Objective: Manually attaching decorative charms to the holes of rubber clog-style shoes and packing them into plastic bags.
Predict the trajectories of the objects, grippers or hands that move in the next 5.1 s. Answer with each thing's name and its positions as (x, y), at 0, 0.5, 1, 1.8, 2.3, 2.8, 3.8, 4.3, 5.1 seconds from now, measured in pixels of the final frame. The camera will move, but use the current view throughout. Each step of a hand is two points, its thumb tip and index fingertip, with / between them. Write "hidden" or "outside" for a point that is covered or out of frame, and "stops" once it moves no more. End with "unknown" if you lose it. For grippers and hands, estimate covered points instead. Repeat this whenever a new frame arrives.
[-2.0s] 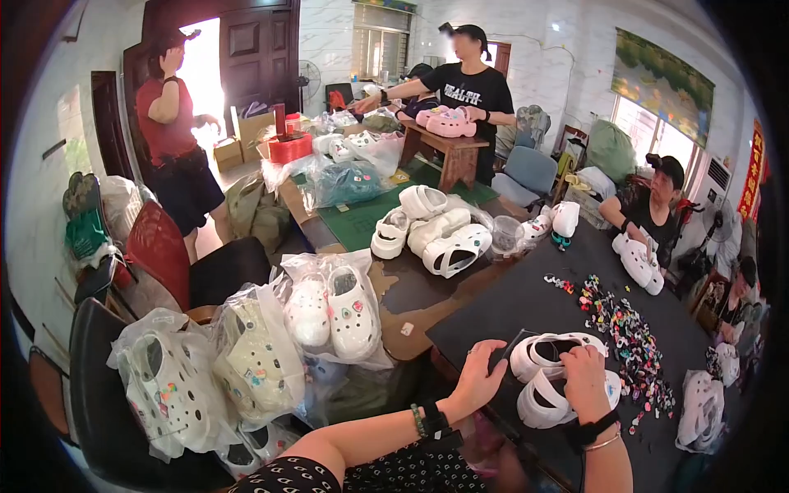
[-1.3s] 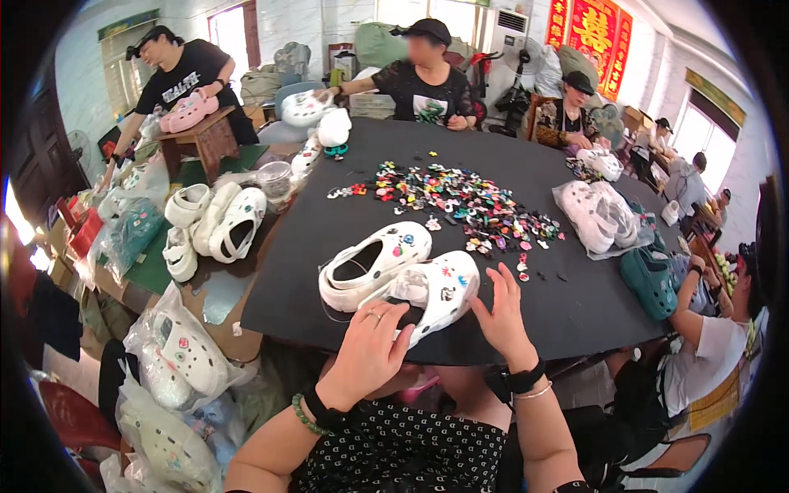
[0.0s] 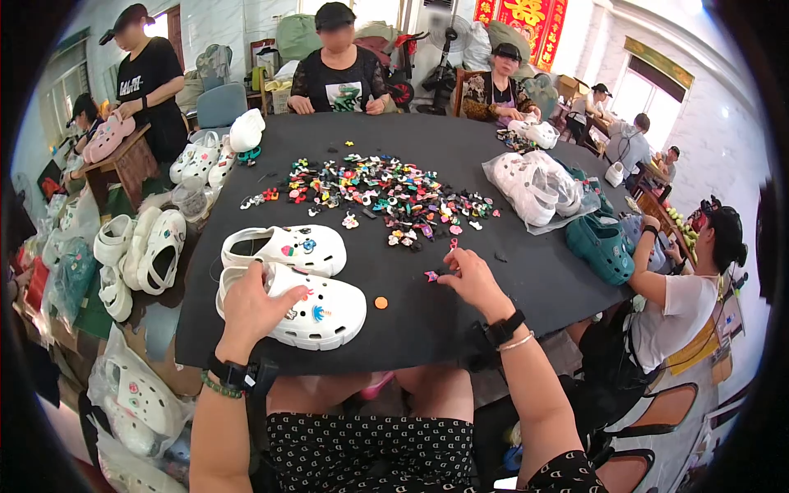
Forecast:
white clog with blue and pink charms: (303, 308) (303, 310) (299, 313) (294, 317) (295, 315) (301, 310) (293, 321) (292, 317) (288, 316)
yellow and black charm: hidden hidden (394, 253) (325, 310) (325, 308) (329, 306) (324, 317) (319, 319) (325, 322)
left hand: (303, 291)/(264, 284) (298, 283)/(270, 286) (293, 297)/(266, 293) (295, 300)/(268, 293) (297, 300)/(271, 297) (299, 293)/(274, 292) (287, 310)/(265, 317) stops
right hand: (441, 281)/(449, 263) (414, 261)/(423, 245) (399, 255)/(401, 250) (330, 309)/(327, 303) (328, 307)/(311, 261) (332, 307)/(315, 271) (327, 321)/(308, 282) (319, 326)/(303, 281) (327, 330)/(308, 285)

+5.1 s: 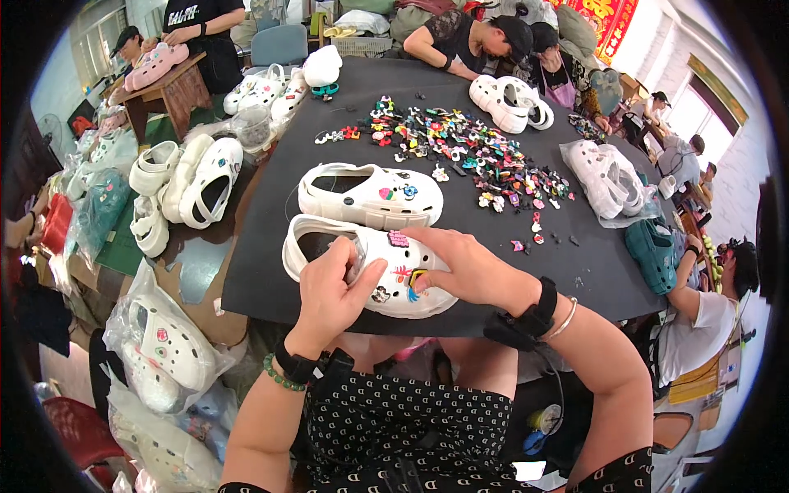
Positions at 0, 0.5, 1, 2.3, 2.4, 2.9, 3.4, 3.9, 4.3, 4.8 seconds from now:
white clog with blue and pink charms: (380, 267) (384, 265) (386, 263) (396, 264) (388, 261) (388, 265) (389, 261) (395, 254) (392, 255) (387, 258)
yellow and black charm: (418, 279) (422, 266) (415, 267) (433, 256) (432, 257) (434, 263) (440, 244) (438, 239) hidden hidden
left hand: (382, 265)/(353, 270) (391, 251)/(361, 254) (390, 253)/(360, 258) (398, 238)/(375, 240) (401, 241)/(377, 244) (406, 250)/(379, 253) (403, 230)/(379, 220) (418, 220)/(389, 216) (418, 223)/(401, 228) (416, 227)/(393, 237)
right hand: (419, 287)/(404, 235) (422, 273)/(409, 226) (415, 267)/(414, 228) (431, 260)/(428, 209) (434, 265)/(426, 215) (437, 270)/(421, 229) (440, 252)/(427, 215) (438, 246)/(422, 223) (440, 254)/(423, 223) (439, 260)/(433, 224)

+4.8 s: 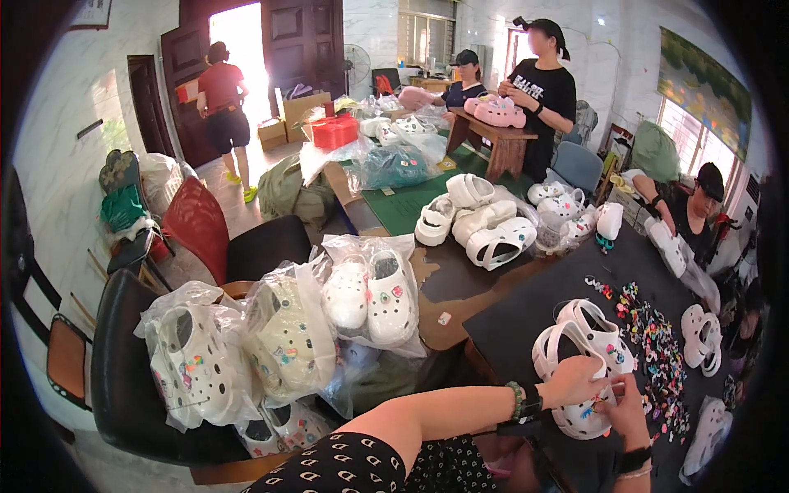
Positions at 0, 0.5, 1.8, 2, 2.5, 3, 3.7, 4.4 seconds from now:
white clog with blue and pink charms: (573, 387) (576, 386) (571, 391) (576, 389) (569, 385) (569, 387) (534, 184) (528, 203)
white clog with strawberry charm: (598, 333) (598, 333) (598, 333) (598, 333) (602, 344) (597, 340) (497, 168) (501, 195)
yellow and black charm: hidden hidden (588, 408) (605, 403) (617, 425) stops
left hand: (607, 381)/(590, 377) (609, 380)/(593, 374) (593, 382)/(572, 378) (599, 379)/(578, 374) (569, 346)/(587, 325) (565, 342)/(564, 329) (519, 182)/(509, 179) (489, 256)/(486, 245)
right hand: (595, 413)/(612, 388) (610, 414)/(620, 394) (588, 413)/(598, 408) (599, 409)/(606, 406) (612, 430)/(622, 428) (611, 437)/(622, 430) (617, 438)/(626, 430) (618, 439)/(627, 428)

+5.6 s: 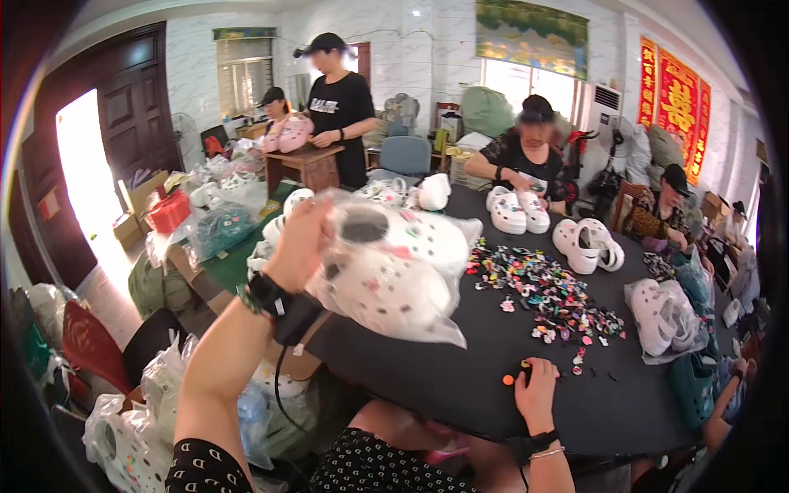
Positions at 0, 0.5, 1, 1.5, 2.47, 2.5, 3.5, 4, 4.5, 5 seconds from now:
pair of white clogs with pink charms: (394, 271) (451, 313) (452, 314) (462, 335) (458, 333) (458, 332) (453, 360) (442, 395) (452, 404) (442, 397)
clear plastic bag: (392, 271) (440, 311) (444, 312) (437, 338) (431, 343) (432, 343) (435, 356) (439, 375) (459, 376) (516, 356)
left hand: (327, 204)/(325, 213) (380, 285)/(366, 277) (376, 300)/(362, 307) (387, 362)/(398, 354) (416, 361)/(419, 328) (419, 359)/(421, 324) (429, 380)/(445, 363) (423, 410)/(440, 391) (436, 423)/(455, 406) (429, 419)/(446, 400)
right hand: (523, 376)/(529, 362) (524, 374)/(527, 362) (538, 372)/(547, 356) (531, 375)/(539, 363) (529, 376)/(543, 355) (530, 376)/(544, 354) (584, 358)/(567, 351) (551, 378)/(545, 365) (584, 365)/(577, 350) (595, 351)/(593, 345)

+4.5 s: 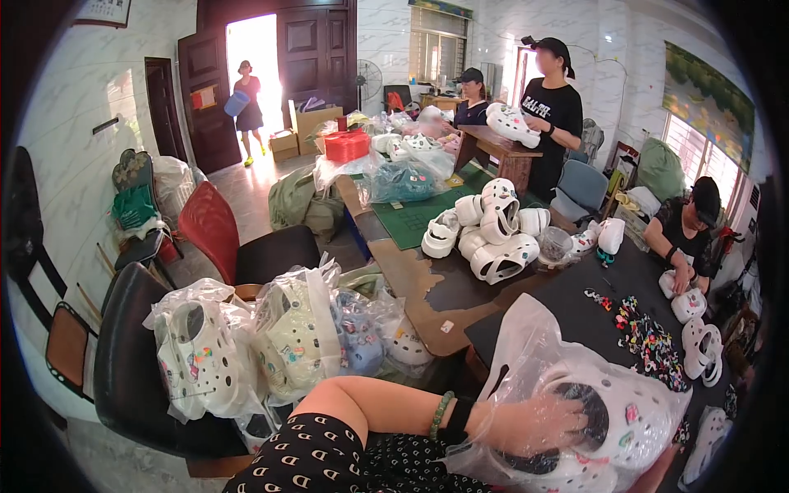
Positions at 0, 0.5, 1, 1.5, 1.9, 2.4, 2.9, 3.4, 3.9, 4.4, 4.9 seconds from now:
pair of white clogs with pink charms: (592, 431) (593, 422) (581, 383) (603, 387) stops
clear plastic bag: (573, 413) (611, 418) (668, 459) (642, 451) (614, 441) outside (598, 485) (603, 462) (599, 451) (586, 474) outside
left hand: (551, 446)/(573, 436) (549, 440)/(571, 428) (577, 390)/(579, 379) (620, 397)/(631, 369) (628, 416)/(623, 388) (560, 484)/(559, 490) (584, 484)/(627, 461) (593, 484)/(625, 420) (575, 462)/(617, 406) outside (573, 461)/(602, 421)
right hand: (657, 450)/(658, 435) (667, 444)/(667, 438) (649, 448)/(651, 439) (611, 488)/(615, 477) outside outside/(646, 472) outside outside/(602, 480) (565, 492)/(591, 482) (576, 483)/(596, 471) (606, 488)/(605, 485)

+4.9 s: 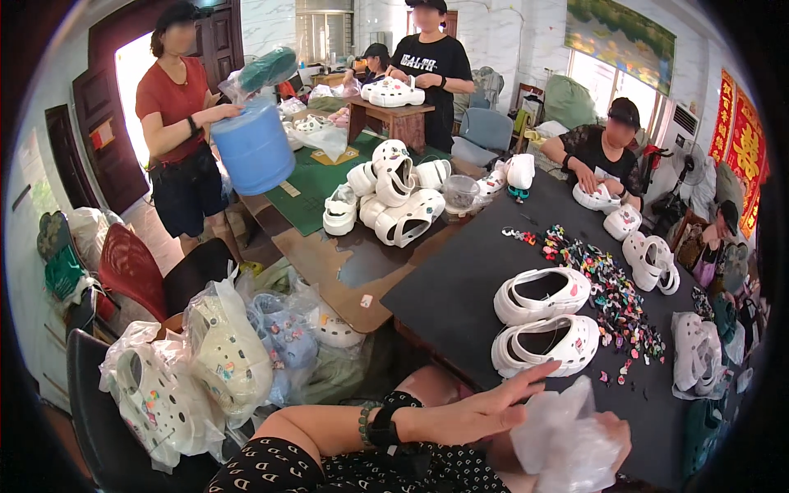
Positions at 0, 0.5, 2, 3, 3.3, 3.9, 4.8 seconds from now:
clear plastic bag: (565, 441) (539, 439) (508, 386) (560, 294) (553, 295) (555, 294) (559, 298)
left hand: (527, 421)/(553, 366) (531, 441)/(549, 401) (493, 405)/(493, 357) (542, 281)/(545, 275) (541, 282)/(546, 273) (545, 293)/(556, 276) (547, 300)/(589, 273)
right hand: (587, 431)/(585, 427) (542, 431)/(555, 417) (510, 428)/(510, 399) (541, 329)/(551, 325) (539, 328)/(546, 326) (531, 330)/(537, 333) (532, 330)/(540, 332)

